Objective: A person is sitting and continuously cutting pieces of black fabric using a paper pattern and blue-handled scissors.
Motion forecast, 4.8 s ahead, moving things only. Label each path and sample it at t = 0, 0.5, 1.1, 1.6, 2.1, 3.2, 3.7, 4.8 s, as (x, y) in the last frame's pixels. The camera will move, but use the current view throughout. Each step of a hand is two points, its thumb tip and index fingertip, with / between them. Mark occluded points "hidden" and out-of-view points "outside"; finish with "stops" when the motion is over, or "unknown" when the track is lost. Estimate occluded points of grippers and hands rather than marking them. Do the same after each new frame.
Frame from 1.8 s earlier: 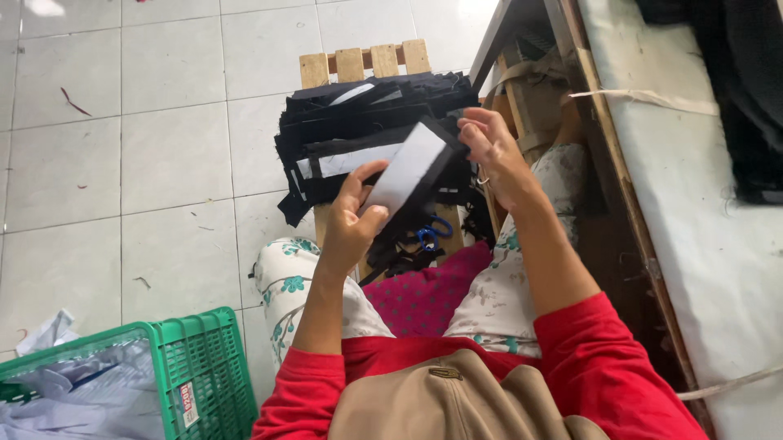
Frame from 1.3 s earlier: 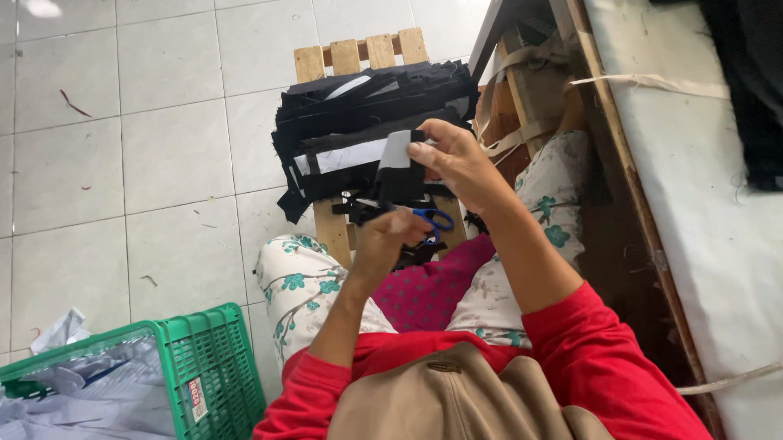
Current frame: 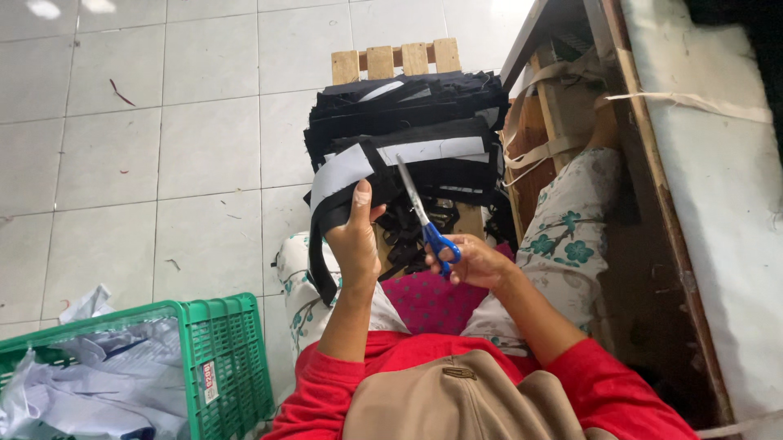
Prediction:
black fabric strip with white backing: (339, 193) (350, 186) (355, 188) (378, 192) (378, 189) (397, 201) (398, 202) (423, 181)
blue-handled scissors: (425, 220) (425, 249) (428, 246) (440, 237) (438, 241) (451, 239) (452, 236) (515, 98)
left hand: (363, 181)/(360, 180) (386, 186)/(380, 183) (394, 182)/(386, 177) (418, 191)/(414, 189) (415, 193)/(408, 189) (442, 208)/(435, 204) (437, 204)/(430, 204) (383, 283)/(371, 293)
right hand: (440, 255)/(432, 252) (425, 289)/(421, 277) (422, 280)/(431, 284) (430, 272)/(432, 278) (426, 277)/(440, 287) (434, 267)/(445, 284) (439, 268)/(449, 284) (473, 112)/(465, 115)

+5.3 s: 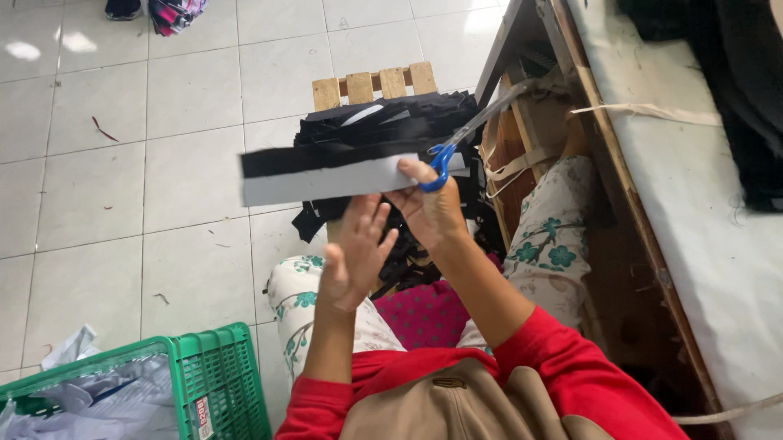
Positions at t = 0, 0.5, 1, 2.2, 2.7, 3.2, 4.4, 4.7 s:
black fabric strip with white backing: (333, 175) (329, 183) (331, 188) (347, 203) (350, 204) (360, 208) (368, 236) (366, 233)
blue-handled scissors: (462, 134) (411, 191) (402, 236) (412, 237) (414, 238) (417, 236) (427, 204) (422, 185)
left hand: (325, 250)/(358, 194) (326, 173)/(354, 180) (358, 184)/(347, 182) (378, 187)/(372, 195) (388, 196)/(383, 197) (390, 202)/(386, 203) (397, 261)/(377, 263) (358, 245)/(359, 230)
right hand: (404, 164)/(403, 160) (402, 229)/(404, 229) (401, 278)/(399, 277) (402, 274)/(412, 279) (403, 273)/(414, 281) (405, 266)/(417, 280) (413, 230)/(418, 236) (419, 217)/(431, 215)

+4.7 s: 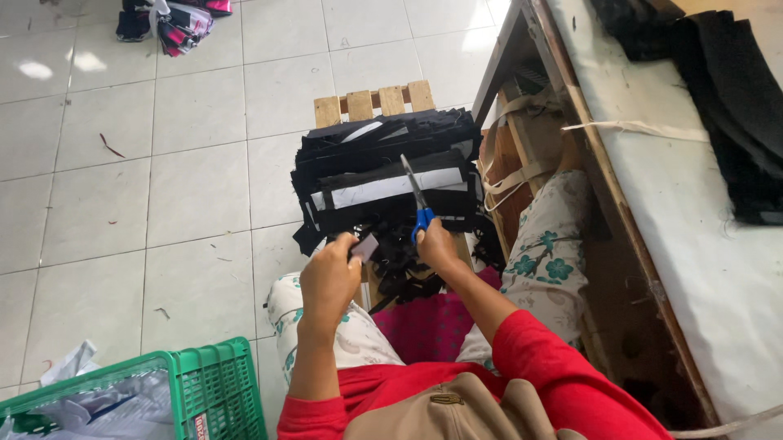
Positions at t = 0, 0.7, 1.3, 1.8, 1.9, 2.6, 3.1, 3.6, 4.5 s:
black fabric strip with white backing: (365, 249) (372, 242) (399, 253) (408, 267) (409, 268) (396, 253) (388, 249) (376, 266) (402, 257)
blue-handled scissors: (420, 202) (410, 214) (394, 234) stops
left hand: (357, 262)/(358, 246) (363, 227)/(353, 212) (366, 237)/(368, 236) (416, 247)/(409, 254) (414, 242)/(411, 250) (400, 245)/(388, 244) (371, 245)/(365, 231) (364, 248)/(358, 229) (375, 248)/(371, 252)
right hand: (418, 233)/(430, 231) (424, 226)/(417, 216) (415, 230)/(416, 233) (454, 219)/(411, 225) (425, 224)/(393, 217) (383, 215)/(395, 224) (397, 266)/(393, 235) (392, 268)/(381, 265) (409, 266)/(413, 262)

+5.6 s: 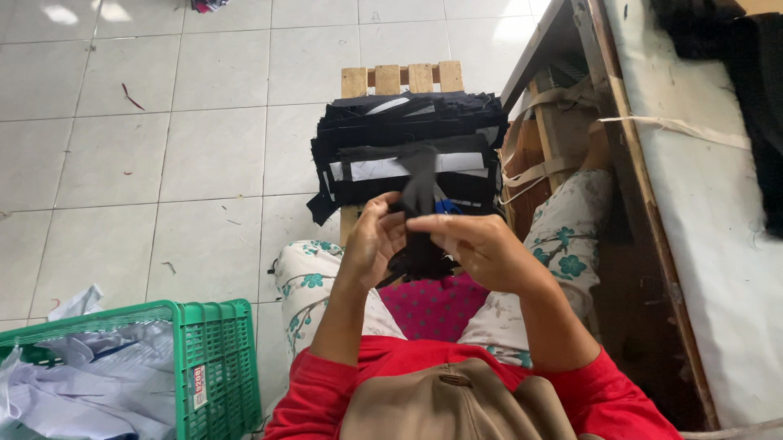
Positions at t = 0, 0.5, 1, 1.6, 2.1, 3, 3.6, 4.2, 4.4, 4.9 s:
black fabric strip with white backing: (420, 214) (379, 196) (435, 181) (445, 219) (445, 229) (436, 213) (443, 223) (440, 226) (433, 234) (415, 219)
left hand: (384, 204)/(396, 198) (352, 195)/(344, 181) (431, 199)/(439, 195) (433, 197)/(434, 169) (441, 196)/(444, 198) (422, 174)/(432, 187) (445, 198)/(438, 202) (436, 215)/(433, 208) (399, 186)/(408, 183) (392, 181)/(399, 185)
right hand: (440, 235)/(411, 219) (474, 249)/(453, 244) (432, 213)/(456, 169) (474, 183)/(459, 164) (462, 172)/(454, 179) (452, 162)/(453, 187) (448, 152)/(447, 173) (422, 166)/(426, 182) (429, 194)/(431, 200) (441, 196)/(427, 188)

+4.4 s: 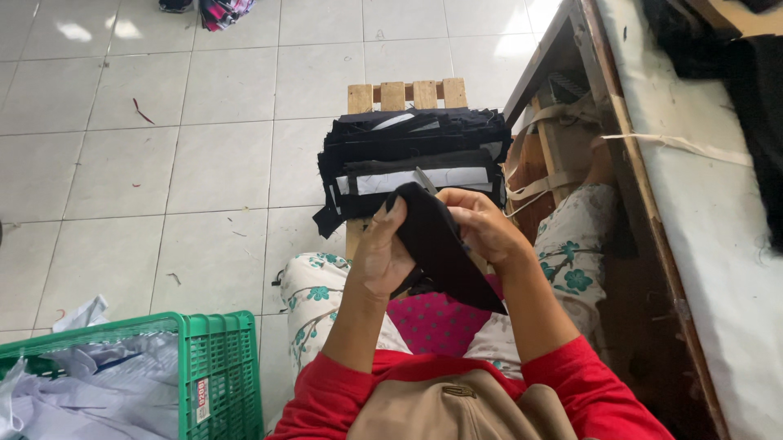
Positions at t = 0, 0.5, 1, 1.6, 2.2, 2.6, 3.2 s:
black fabric strip with white backing: (440, 247) (423, 233) (418, 238) (432, 229) (431, 227) (384, 209) (405, 192)
left hand: (408, 200)/(416, 198) (400, 196)/(408, 200) (401, 207)/(406, 217) (442, 220)/(431, 225) (446, 215)/(429, 195) (285, 179)/(292, 186) (300, 192)/(310, 198)
right hand: (436, 207)/(439, 213) (448, 209)/(435, 202) (469, 211)/(458, 206) (451, 218)/(448, 210) (448, 224)/(443, 218) (474, 235)/(466, 230) (528, 153)/(523, 163)

